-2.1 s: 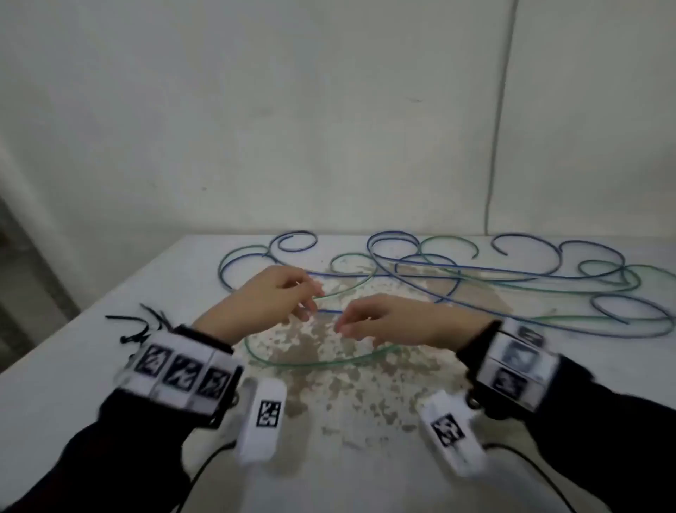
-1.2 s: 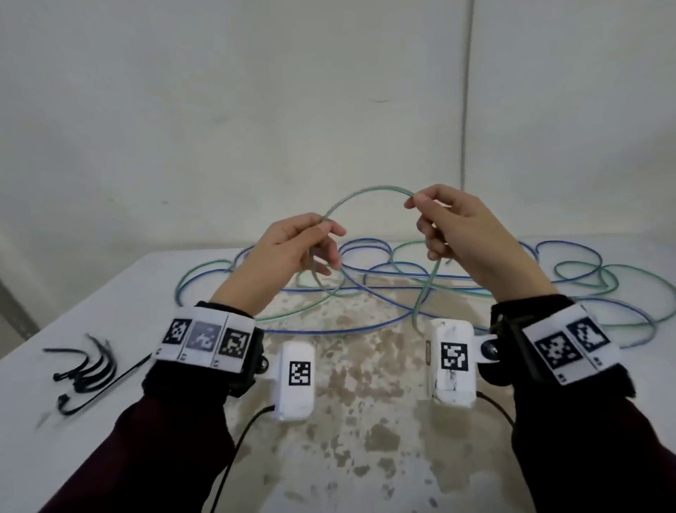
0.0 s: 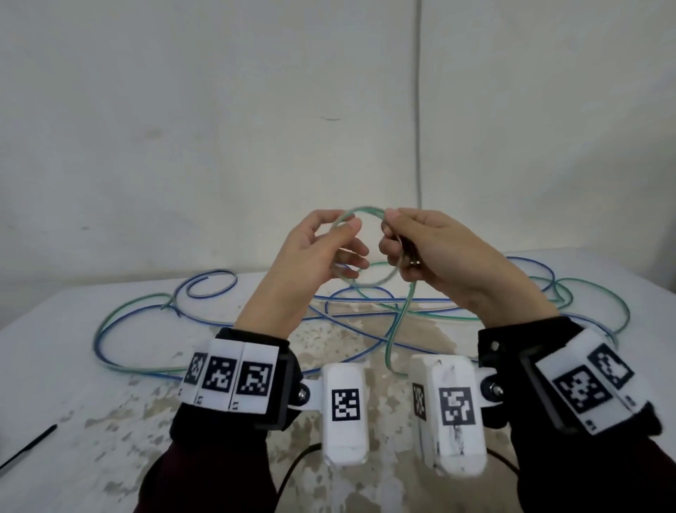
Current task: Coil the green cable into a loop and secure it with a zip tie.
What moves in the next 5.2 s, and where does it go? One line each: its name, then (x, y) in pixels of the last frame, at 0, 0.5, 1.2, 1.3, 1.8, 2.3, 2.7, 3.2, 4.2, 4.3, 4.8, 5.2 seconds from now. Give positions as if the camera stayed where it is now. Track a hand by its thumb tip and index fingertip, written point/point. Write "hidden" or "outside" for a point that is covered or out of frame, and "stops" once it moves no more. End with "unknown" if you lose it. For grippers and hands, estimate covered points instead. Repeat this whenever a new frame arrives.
green cable: (404, 307) (398, 291) (385, 308) (383, 311) (367, 285) (376, 244) (358, 249) (349, 243) (346, 232) (346, 225) (338, 228) (342, 230)
left hand: (356, 223)/(358, 217) (348, 219)/(343, 257) (361, 245)/(367, 269) (365, 244)/(363, 271) (346, 230)/(349, 252) (336, 212)/(345, 225) (342, 211)/(348, 231) (341, 211)/(340, 234) (333, 202)/(336, 226) (326, 194)/(332, 217) (323, 191)/(332, 218) (337, 194)/(338, 220)
right hand: (385, 209)/(387, 236) (368, 226)/(360, 263) (373, 225)/(380, 261) (370, 229)/(373, 267) (371, 227)/(370, 254) (371, 218)/(359, 238) (361, 205)/(357, 230) (352, 208)/(349, 229) (355, 200)/(350, 222) (359, 199)/(342, 221) (351, 199)/(341, 229) (354, 200)/(345, 225)

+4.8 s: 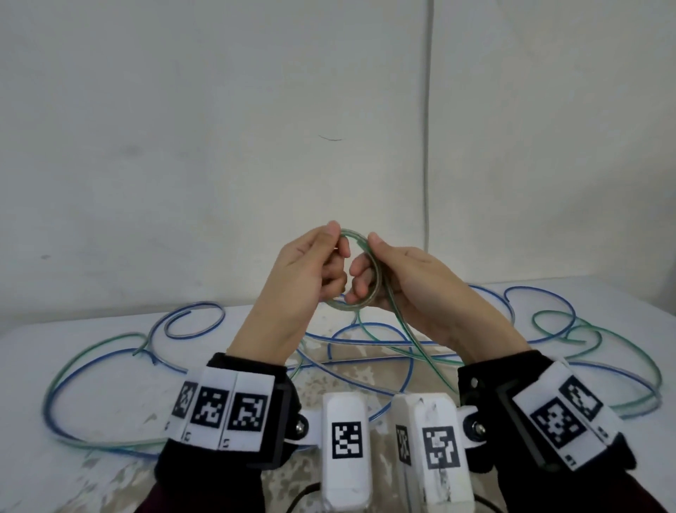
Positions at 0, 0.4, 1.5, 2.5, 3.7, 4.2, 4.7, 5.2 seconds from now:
green cable: (354, 271) (356, 271) (358, 272) (359, 279) (358, 268) (347, 281) (344, 254) (347, 271)
left hand: (335, 226)/(346, 259) (349, 228)/(350, 258) (348, 218)/(344, 259) (346, 230)/(349, 267) (344, 220)/(347, 256) (338, 236)/(338, 273) (321, 209)/(329, 246) (337, 227)/(329, 267)
right hand: (368, 234)/(357, 272) (369, 234)/(359, 264) (364, 219)/(364, 256) (366, 224)/(372, 261) (367, 212)/(372, 250) (354, 230)/(355, 263) (366, 214)/(364, 251) (358, 223)/(359, 257)

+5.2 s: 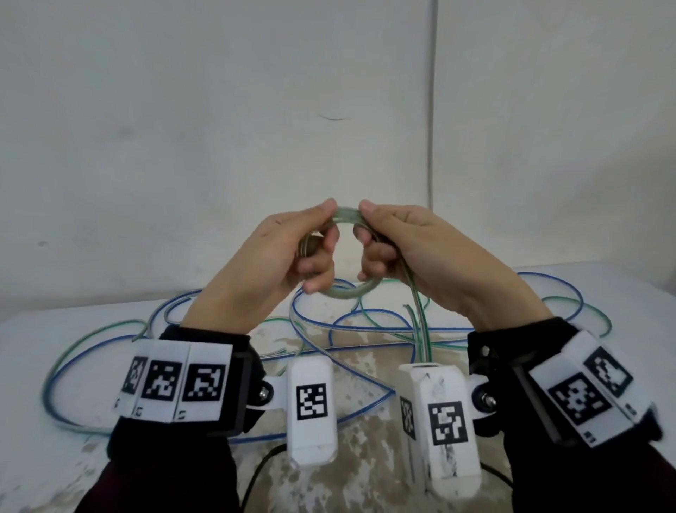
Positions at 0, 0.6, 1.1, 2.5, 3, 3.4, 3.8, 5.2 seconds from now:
green cable: (346, 253) (332, 227) (348, 255) (347, 229) (349, 234) (349, 222) (350, 250) (334, 226)
left hand: (335, 206)/(327, 249) (309, 172)/(313, 221) (343, 205)/(343, 243) (315, 177)/(322, 221) (326, 183)/(331, 226) (321, 172)/(323, 215) (331, 188)/(327, 238) (308, 183)/(311, 221)
right hand: (358, 202)/(359, 238) (355, 187)/(342, 230) (358, 196)/(362, 236) (368, 180)/(353, 224) (369, 182)/(352, 222) (371, 176)/(350, 215) (363, 181)/(357, 231) (372, 188)/(357, 216)

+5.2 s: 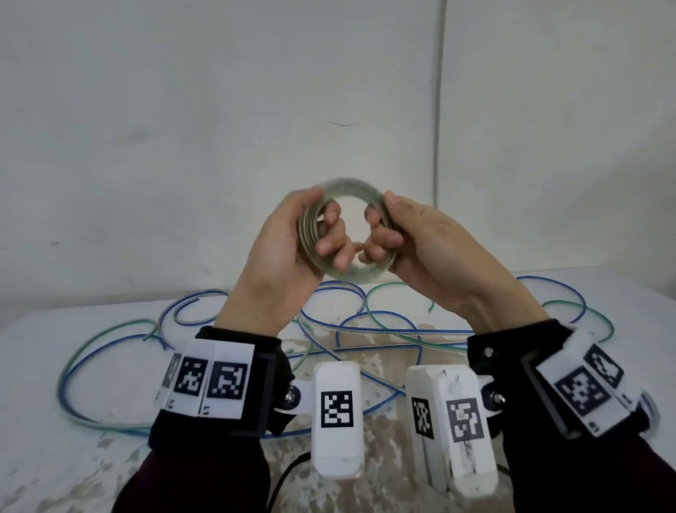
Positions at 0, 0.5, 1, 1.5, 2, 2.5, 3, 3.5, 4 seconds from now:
green cable: (348, 230) (353, 248) (304, 379) outside outside outside outside (325, 420) (392, 351)
white zip tie: hidden hidden hidden hidden hidden hidden outside (321, 362) (412, 353)
left hand: (323, 188)/(327, 225) (339, 191)/(339, 221) (276, 314)/(279, 350) outside outside outside outside (305, 319)/(305, 284) (385, 283)/(383, 298)
right hand: (384, 194)/(370, 220) (383, 204)/(359, 243) (323, 313)/(320, 359) (158, 434)/(150, 503) (72, 483)/outside (67, 491)/outside (103, 464)/outside (320, 341)/(339, 394) (394, 288)/(408, 333)

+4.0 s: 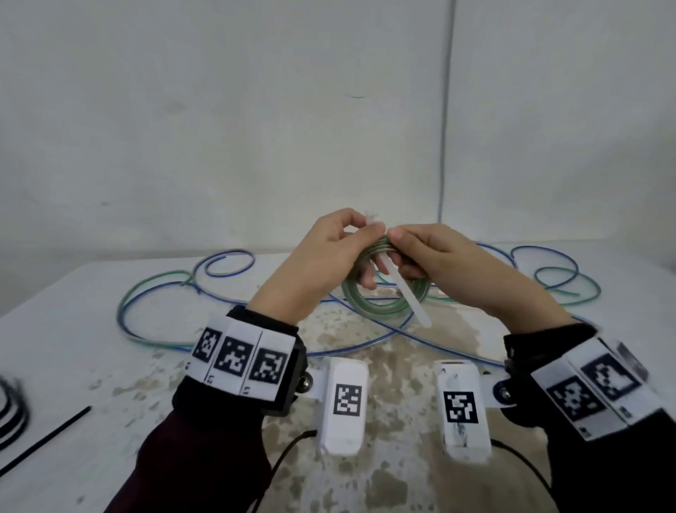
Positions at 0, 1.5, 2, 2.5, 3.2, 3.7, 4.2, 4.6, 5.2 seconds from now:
green cable: (384, 279) (357, 280) (359, 281) (361, 285) (362, 306) (389, 303) (383, 293) (390, 290) (402, 295)
white zip tie: (400, 281) (373, 221) (376, 218) (380, 220) (394, 264) (407, 254) (397, 244) (408, 240) (427, 200)
left hand: (382, 225)/(379, 238) (363, 210)/(389, 216) (363, 213)/(386, 219) (366, 217)/(388, 229) (377, 231)/(392, 239) (391, 226)/(400, 241) (398, 215)/(396, 244) (400, 223)/(408, 246) (406, 198)/(407, 224)
right hand: (389, 229)/(398, 265) (378, 222)/(387, 261) (382, 219)/(389, 255) (382, 215)/(391, 253) (390, 216)/(402, 223) (394, 204)/(389, 210) (397, 200)/(400, 212) (394, 212)/(397, 227) (392, 183)/(409, 202)

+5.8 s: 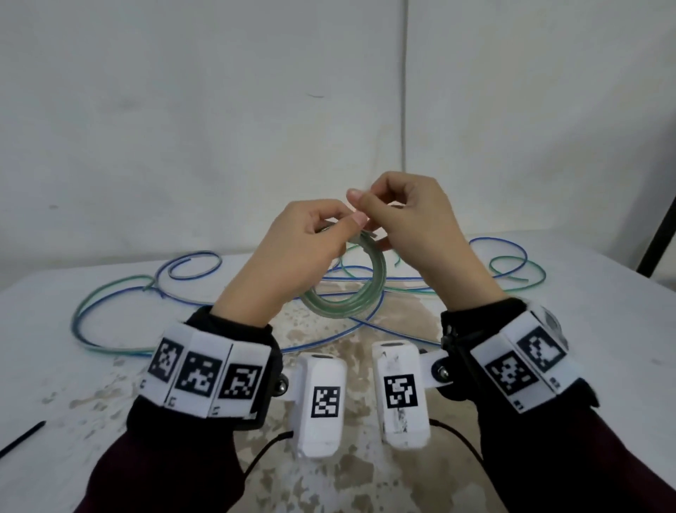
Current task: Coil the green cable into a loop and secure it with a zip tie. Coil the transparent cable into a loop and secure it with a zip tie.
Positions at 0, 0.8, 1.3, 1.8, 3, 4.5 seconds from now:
green cable: (342, 273) (441, 264) (606, 308) hidden (620, 304) (620, 304)
white zip tie: (364, 224) (469, 208) outside hidden (599, 310) hidden
transparent cable with blue core: (370, 325) (370, 325) (370, 325) (370, 325) (375, 328) (381, 310)
left hand: (360, 210)/(368, 231) (419, 251)/(436, 246) (464, 329)/(451, 324) (410, 310)/(420, 310) (322, 172)/(340, 185) (347, 198)/(354, 205)
right hand: (349, 191)/(364, 211) (455, 247)/(460, 241) (632, 310)/(630, 306) (536, 286)/(545, 291) (396, 166)/(373, 184) (358, 198)/(358, 222)

